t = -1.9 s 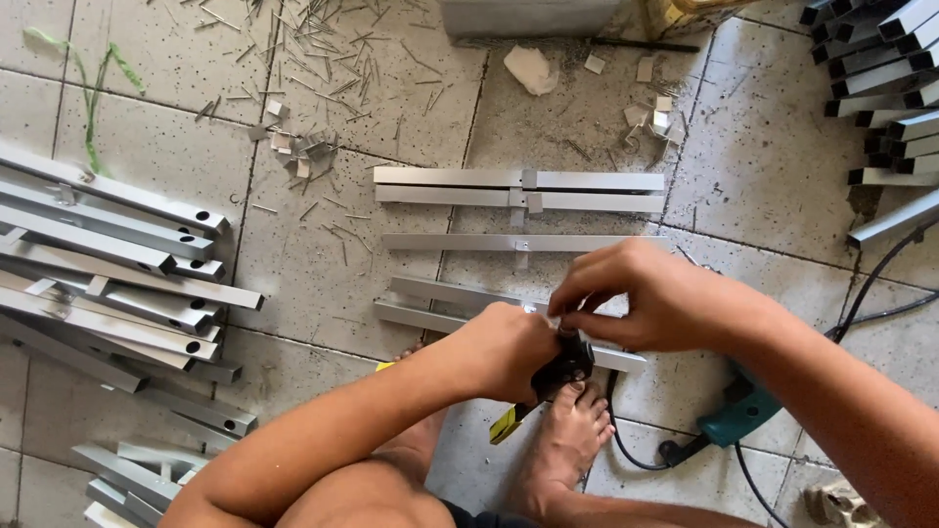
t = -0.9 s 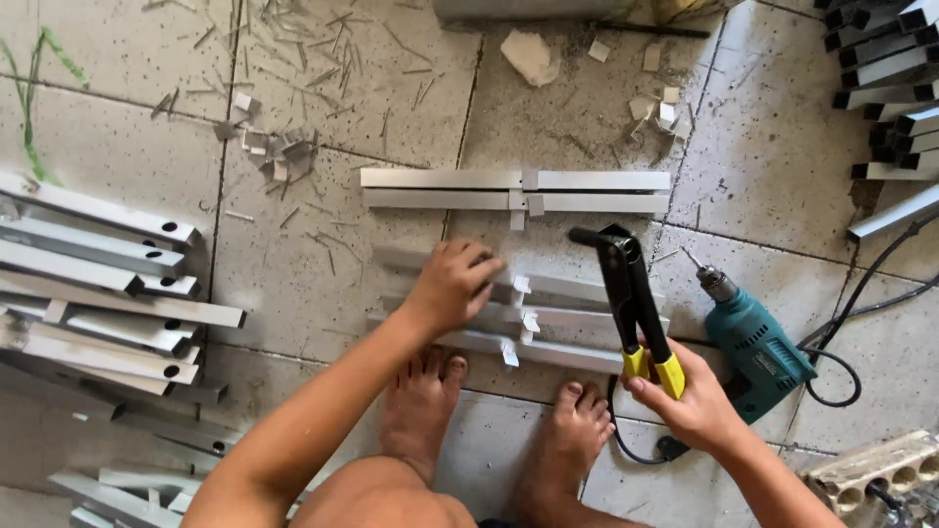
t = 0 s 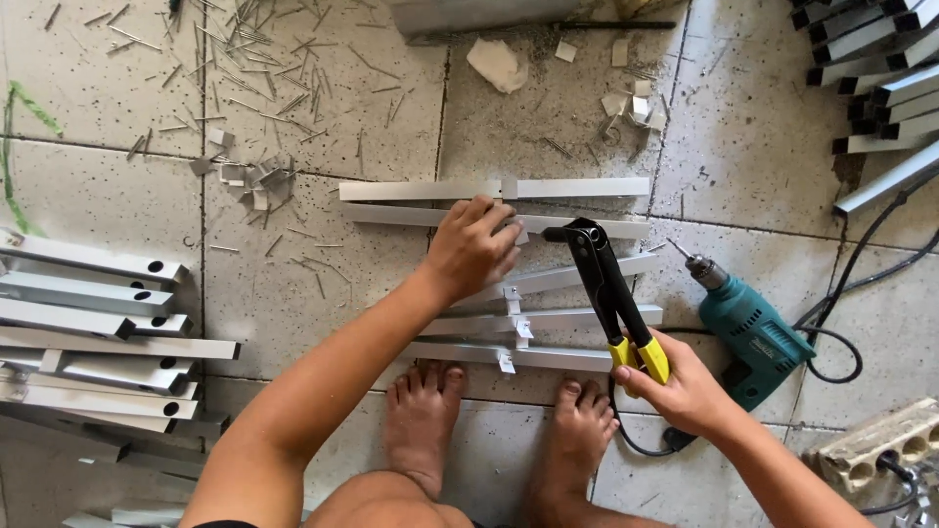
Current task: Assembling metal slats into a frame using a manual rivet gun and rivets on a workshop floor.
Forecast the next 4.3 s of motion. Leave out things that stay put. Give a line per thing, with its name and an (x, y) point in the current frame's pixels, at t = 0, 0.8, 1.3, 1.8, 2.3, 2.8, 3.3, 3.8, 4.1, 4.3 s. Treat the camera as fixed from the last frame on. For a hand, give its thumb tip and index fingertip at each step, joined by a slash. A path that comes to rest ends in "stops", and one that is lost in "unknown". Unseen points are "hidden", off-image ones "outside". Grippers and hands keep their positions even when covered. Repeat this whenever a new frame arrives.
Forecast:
black rivet gun with yellow handles: (607, 290) (598, 301) (587, 312) (584, 302) (582, 302) (583, 314) (577, 304) (574, 306) (582, 317) (577, 307)
aluminium slat with bracket: (496, 221) (514, 255) (514, 254) (516, 259) (515, 254) (511, 247) (514, 245) stops
left hand: (519, 245)/(516, 224) (508, 269)/(518, 252) (509, 268)/(517, 251) (515, 270)/(519, 252) (580, 284)/(567, 281) (531, 243)/(563, 266) (527, 249)/(564, 272) (527, 245)/(562, 270) (531, 249)/(561, 270) (533, 252)/(563, 274)
right hand: (614, 374)/(622, 364) (616, 366)/(618, 365) (617, 358)/(615, 366) (624, 338)/(631, 347) (605, 341)/(621, 345) (623, 397)/(631, 366) (598, 379)/(614, 359) (588, 367)/(598, 358) (625, 393)/(630, 319) (591, 380)/(602, 362)

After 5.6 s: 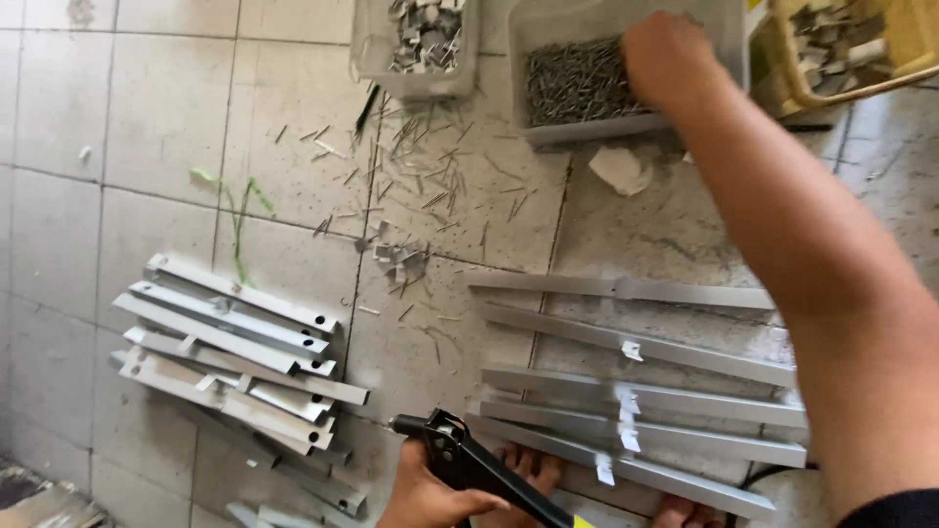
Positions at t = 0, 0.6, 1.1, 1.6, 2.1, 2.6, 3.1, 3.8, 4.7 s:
black rivet gun with yellow handles: (496, 477) (541, 505) (617, 501) (617, 503) (607, 472) (586, 464) (539, 366) (729, 359) (690, 354)
left hand: (504, 492)/(470, 442) outside/(518, 473) (626, 509)/(606, 486) (604, 509)/(606, 494) (597, 493)/(583, 460) (578, 484)/(564, 450) (566, 339)/(539, 332) (618, 303)/(619, 287) (605, 303)/(600, 296)
right hand: (651, 67)/(652, 72) (679, 103)/(689, 99) (587, 497)/(596, 484) (575, 496)/(594, 492) (556, 443)/(564, 458) (531, 410)/(540, 425) (592, 496)/(563, 385) (714, 453)/(713, 407) (722, 405)/(710, 429)

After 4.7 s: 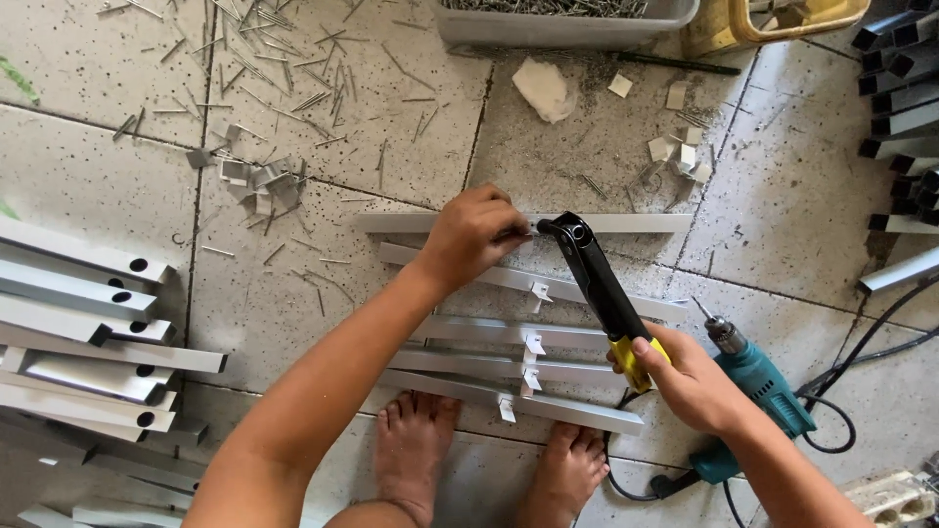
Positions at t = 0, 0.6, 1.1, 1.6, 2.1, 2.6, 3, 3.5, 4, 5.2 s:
black rivet gun with yellow handles: (605, 293) (604, 291) (599, 299) (598, 301) (590, 302) (573, 311) (589, 299) (611, 315) (622, 319) (864, 292)
aluminium slat with bracket: (525, 223) (522, 226) (523, 227) (523, 228) (519, 229) (515, 231) (520, 220) (527, 234) (532, 231) (540, 243)
left hand: (522, 240)/(520, 232) (525, 244)/(523, 233) (527, 245)/(522, 237) (526, 244)/(524, 235) (517, 248)/(522, 229) (575, 221)/(596, 247) (558, 221)/(592, 252) (541, 230)/(584, 260) (538, 233)/(573, 257) (512, 282)/(514, 261)
right hand: (635, 342)/(616, 364) (648, 330)/(633, 361) (643, 335)/(638, 373) (643, 335)/(639, 373) (625, 326)/(631, 358) (595, 332)/(610, 365) (632, 395)/(657, 364) (612, 384)/(634, 345) (609, 382)/(621, 344) (712, 387)/(733, 355)

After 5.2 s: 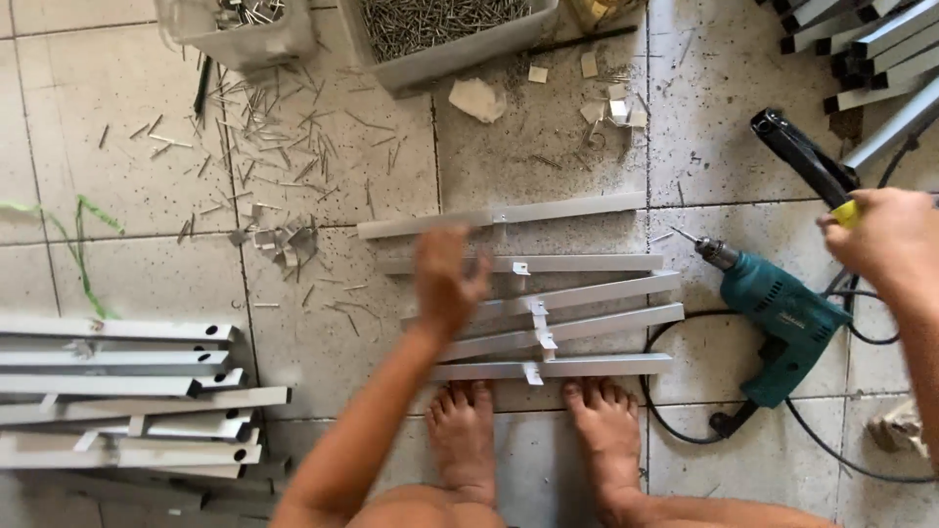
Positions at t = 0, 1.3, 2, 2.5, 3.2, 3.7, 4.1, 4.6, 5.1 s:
black rivet gun with yellow handles: (808, 164) (713, 213) stops
aluminium slat with bracket: (533, 368) (529, 303) (537, 305) (538, 306) (540, 305) (542, 305) (549, 334) stops
aluminium slat with bracket: (544, 334) (544, 334) (544, 334) (544, 334) (544, 334) (544, 334) (544, 334) (541, 270) (540, 268)
left hand: (490, 255)/(483, 236) (520, 314)/(525, 304) (526, 310)/(533, 314) (524, 311)/(533, 312) (530, 315)/(535, 309) (528, 323)/(533, 306) (525, 290)/(528, 274) (534, 277)/(538, 273) (522, 276)/(538, 271)
right hand: (734, 309)/(744, 273) (586, 310)/(581, 288) (545, 310)/(544, 309) (547, 308)/(542, 306) (551, 314)/(550, 302) (550, 322)/(554, 315) (563, 280)/(558, 264) (545, 276)/(543, 265) (547, 270)/(541, 264)

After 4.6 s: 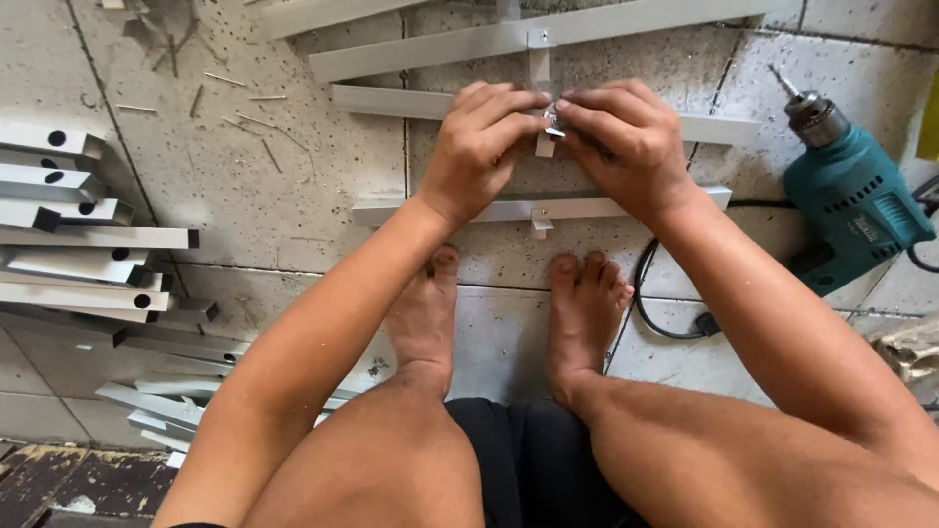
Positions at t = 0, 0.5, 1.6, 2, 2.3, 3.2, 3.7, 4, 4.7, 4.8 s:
aluminium slat with bracket: (549, 116) (548, 111) (548, 148) (532, 158) stops
aluminium slat with bracket: (540, 32) (540, 32) (540, 32) (539, 42) (540, 65) stops
left hand: (538, 128)/(546, 123) (521, 124)/(547, 119) (531, 159)/(541, 137) (514, 71)/(521, 38) (518, 72)/(529, 60) (522, 76)/(535, 44) (532, 86)/(530, 44) (523, 76)/(531, 46) (517, 76)/(526, 70) (519, 76)/(524, 75)
right hand: (555, 128)/(557, 109) (562, 119)/(555, 107) (568, 161)/(562, 129) (557, 55)/(554, 23) (541, 75)/(550, 43) (545, 72)/(547, 43) (567, 75)/(560, 48) (541, 76)/(552, 73) (547, 69)/(552, 73) (549, 69)/(551, 75)

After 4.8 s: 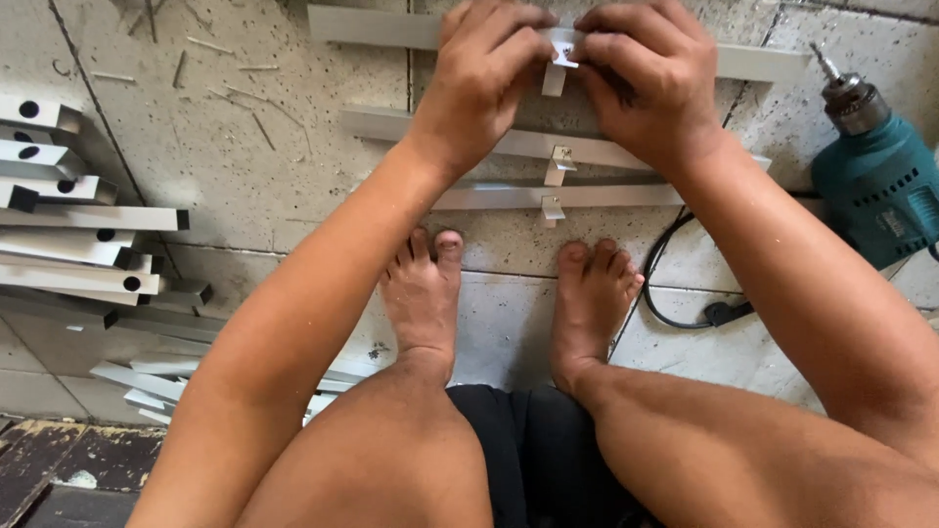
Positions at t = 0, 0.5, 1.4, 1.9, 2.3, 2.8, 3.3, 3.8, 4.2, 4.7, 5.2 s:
aluminium slat with bracket: (559, 45) (561, 45) (556, 79) (542, 115) stops
aluminium slat with bracket: outside outside outside outside outside outside outside outside outside (554, 63) (490, 299)
left hand: (544, 53)/(549, 53) (536, 59)/(551, 42) (534, 96)/(563, 24) outside outside outside outside outside (532, 4)/outside (539, 96)/outside (516, 462)/(535, 381)
right hand: (577, 45)/(579, 52) (581, 46)/(582, 48) (573, 113)/(577, 90) outside outside outside outside outside (558, 17)/outside (589, 89)/(575, 54) (637, 381)/(649, 355)

